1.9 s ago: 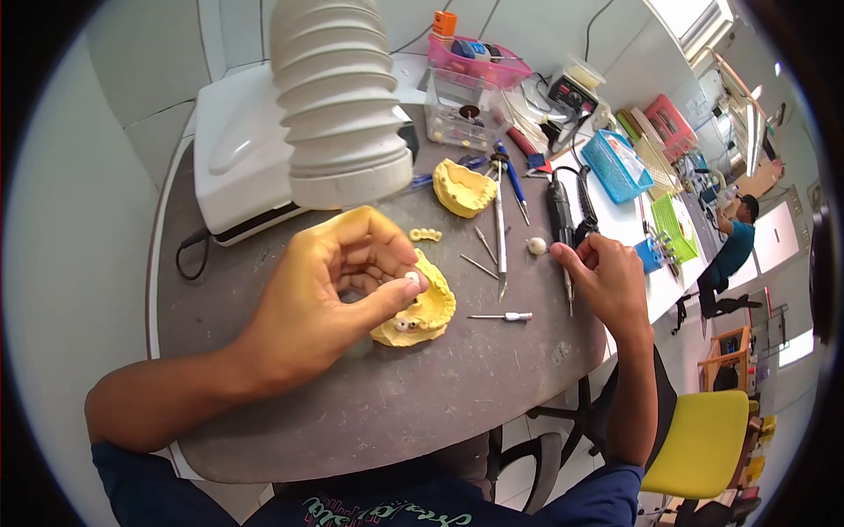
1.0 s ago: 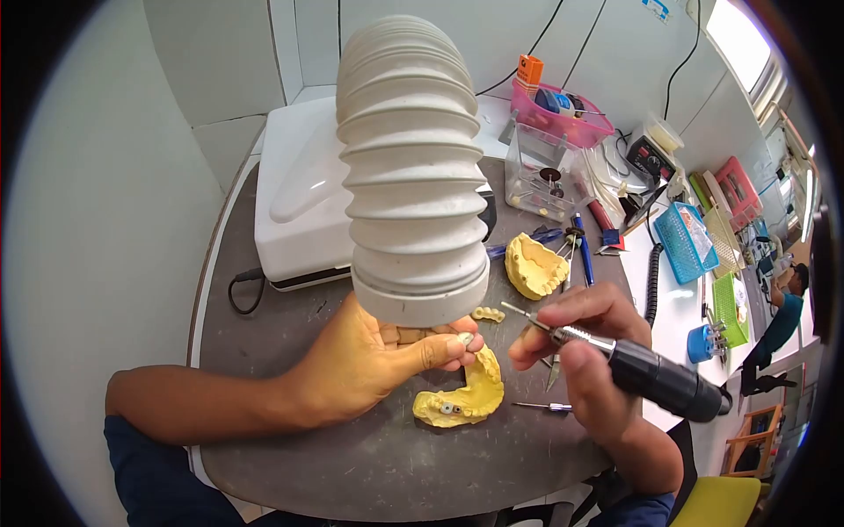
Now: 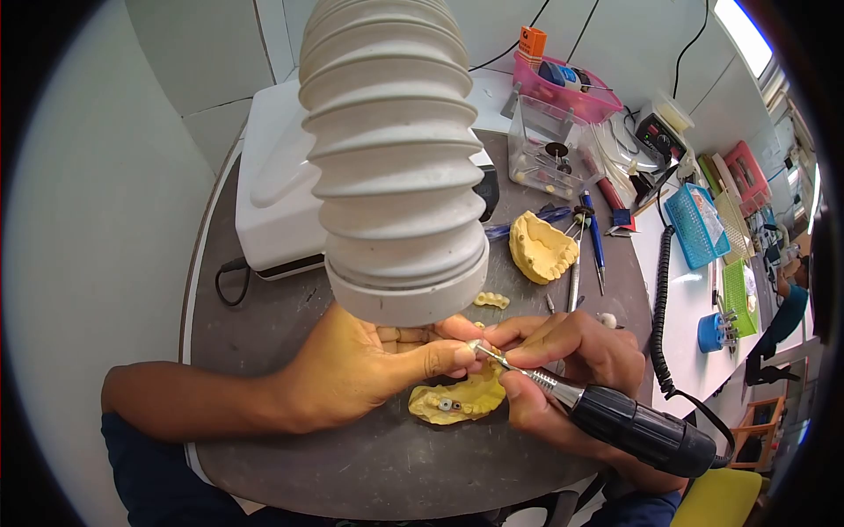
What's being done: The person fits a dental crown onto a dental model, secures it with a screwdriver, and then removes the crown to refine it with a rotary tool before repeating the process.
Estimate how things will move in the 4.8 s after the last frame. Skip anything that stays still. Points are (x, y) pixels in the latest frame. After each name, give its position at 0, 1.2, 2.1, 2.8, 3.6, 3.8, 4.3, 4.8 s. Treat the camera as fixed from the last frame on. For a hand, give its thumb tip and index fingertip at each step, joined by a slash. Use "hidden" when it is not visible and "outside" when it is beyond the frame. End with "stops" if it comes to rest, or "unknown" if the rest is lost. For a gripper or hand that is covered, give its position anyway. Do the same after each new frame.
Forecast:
black rotary tool handpiece: (617, 419) (615, 417) (622, 414) (625, 419) (598, 436) (600, 435) (610, 428) (622, 429)
right hand: (490, 382)/(504, 349) (487, 379)/(501, 349) (492, 382)/(507, 350) (500, 389)/(513, 359) (487, 378)/(501, 354) (488, 379)/(501, 353) (499, 383)/(512, 357) (506, 389)/(525, 367)

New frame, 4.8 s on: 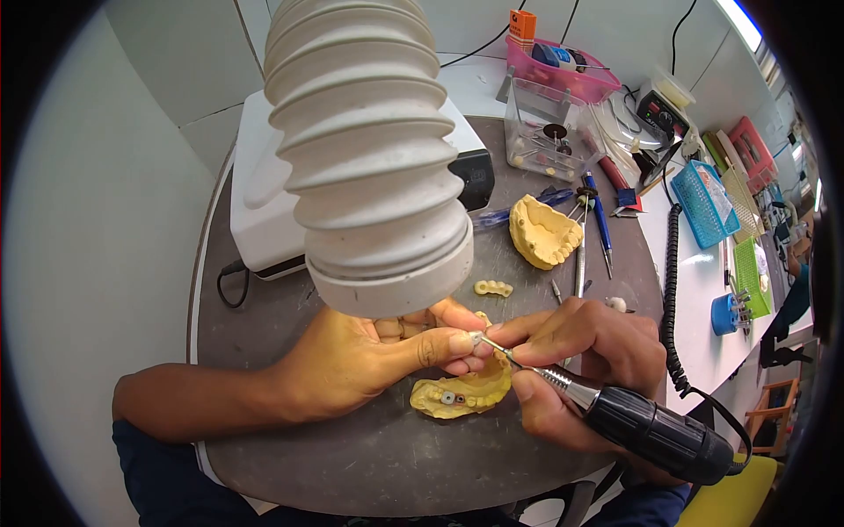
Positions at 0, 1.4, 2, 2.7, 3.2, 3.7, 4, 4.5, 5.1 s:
black rotary tool handpiece: (630, 420) (612, 430) (615, 422) (635, 420) (620, 424) (619, 421) (609, 427) (633, 422) (627, 421)
right hand: (509, 379)/(527, 356) (491, 371)/(508, 346) (496, 367)/(511, 342) (513, 373)/(531, 354) (500, 369)/(514, 347) (498, 370)/(509, 346) (493, 371)/(507, 343) (514, 373)/(533, 354) (501, 373)/(515, 345)

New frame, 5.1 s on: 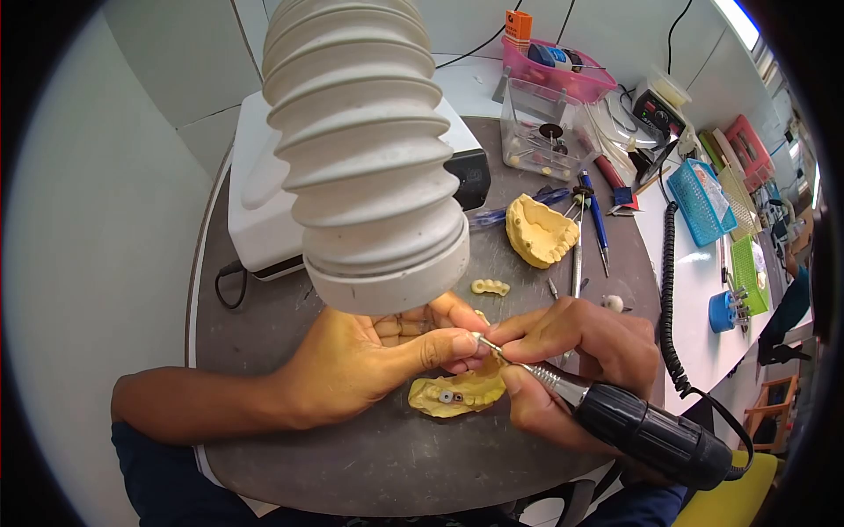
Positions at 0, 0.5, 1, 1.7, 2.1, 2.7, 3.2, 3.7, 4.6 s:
small white dental crown: (478, 337) (480, 342) (477, 334) (480, 342) (484, 347) (484, 348) (479, 337) (483, 347) (485, 358)
black rotary tool handpiece: (625, 422) (628, 413) (650, 404) (630, 418) (629, 413) (629, 410) (644, 414) (630, 415) (635, 409)
right hand: (499, 375)/(512, 347) (502, 372)/(513, 345) (529, 374)/(535, 348) (503, 380)/(515, 347) (502, 373)/(514, 346) (503, 373)/(511, 344) (516, 382)/(527, 350) (509, 382)/(515, 352) (505, 378)/(513, 356)

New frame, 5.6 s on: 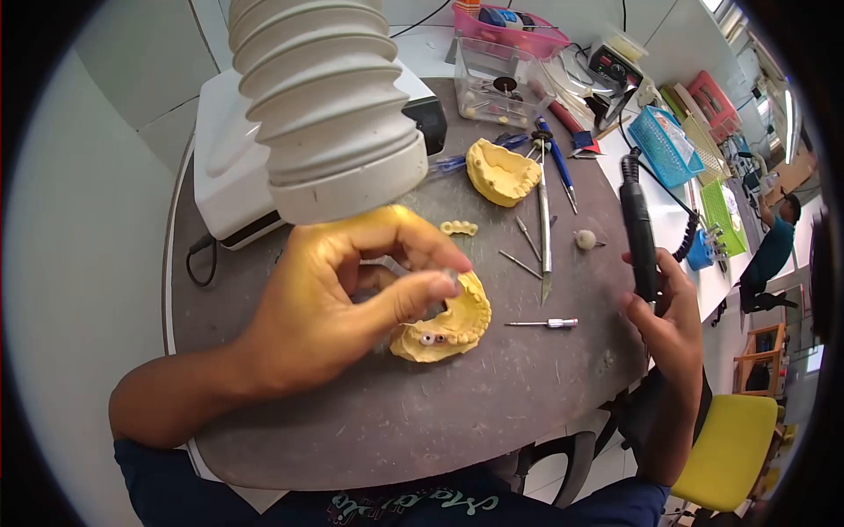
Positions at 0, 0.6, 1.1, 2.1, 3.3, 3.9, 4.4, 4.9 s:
small white dental crown: (451, 277) (448, 304) (446, 339) (439, 353) (444, 349) stops
black rotary tool handpiece: (640, 244) (612, 227) stops
small silver screwdriver: (550, 323) (550, 323) (550, 323) (549, 339) (462, 368) (462, 368) (472, 370) (459, 361)
left hand: (451, 282)/(455, 263) (445, 310)/(444, 286) (435, 343)/(436, 325) (431, 357)/(426, 341) (439, 354)/(433, 332) stops
right hand: (625, 295)/(631, 258) (609, 252)/(627, 217) (569, 335)/(581, 292) (560, 337)/(565, 327) (504, 390)/(479, 379) (499, 384)/(488, 372) (488, 382)/(500, 362) (478, 388)/(487, 363)

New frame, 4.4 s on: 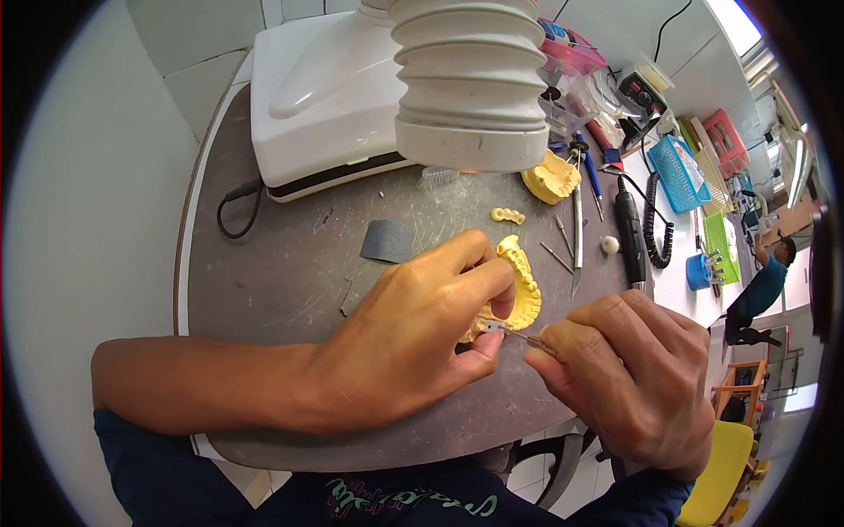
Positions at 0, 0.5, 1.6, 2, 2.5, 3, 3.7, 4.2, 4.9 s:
small silver screwdriver: (533, 343) (523, 334) (533, 316) (533, 316) (542, 317) (544, 325) (530, 330) (532, 323) (594, 314)
left hand: (489, 329)/(491, 305) (484, 330)/(487, 308) (476, 324)/(489, 297) (471, 329)/(485, 294) (479, 336)/(481, 295) (473, 325)/(486, 301) (475, 327)/(488, 301) (477, 327)/(487, 297) (480, 319)/(492, 293)
right hand: (540, 357)/(560, 336) (532, 362)/(549, 336) (529, 389)/(571, 290) (513, 364)/(573, 293) (543, 328)/(565, 294) (551, 333)/(558, 309) (533, 342)/(552, 317) (525, 349)/(567, 307) (599, 322)/(603, 306)

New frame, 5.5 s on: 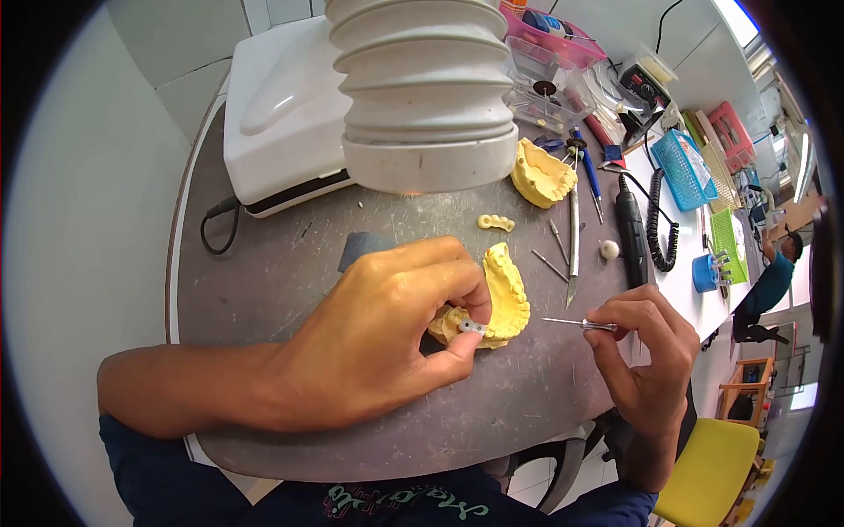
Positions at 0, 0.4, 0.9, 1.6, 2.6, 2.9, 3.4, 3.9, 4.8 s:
small white dental crown: (477, 328) (485, 299) (485, 282) (490, 250) (494, 264) (495, 268) (494, 270) stops
black rotary tool handpiece: (633, 240) (633, 240) (633, 240) (703, 231) (662, 328) (660, 328) (651, 333) (650, 338) (655, 339)
small silver screwdriver: (588, 324) (573, 314) (560, 331) (560, 331) hidden hidden hidden hidden hidden
left hand: (457, 332)/(466, 314) (463, 311)/(472, 293) (481, 289)/(484, 268) (484, 249)/(490, 234) (486, 262)/(488, 245) (490, 266)/(489, 247) (487, 270)/(486, 252) (486, 271)/(488, 260) (486, 278)/(490, 261)
right hand: (586, 328)/(596, 312) (583, 319)/(583, 303) (657, 251)/(676, 275) (715, 234)/(696, 247) (533, 308)/(560, 277) (524, 310)/(553, 280) (516, 301)/(536, 277) (516, 305)/(537, 281) (522, 308)/(541, 285)

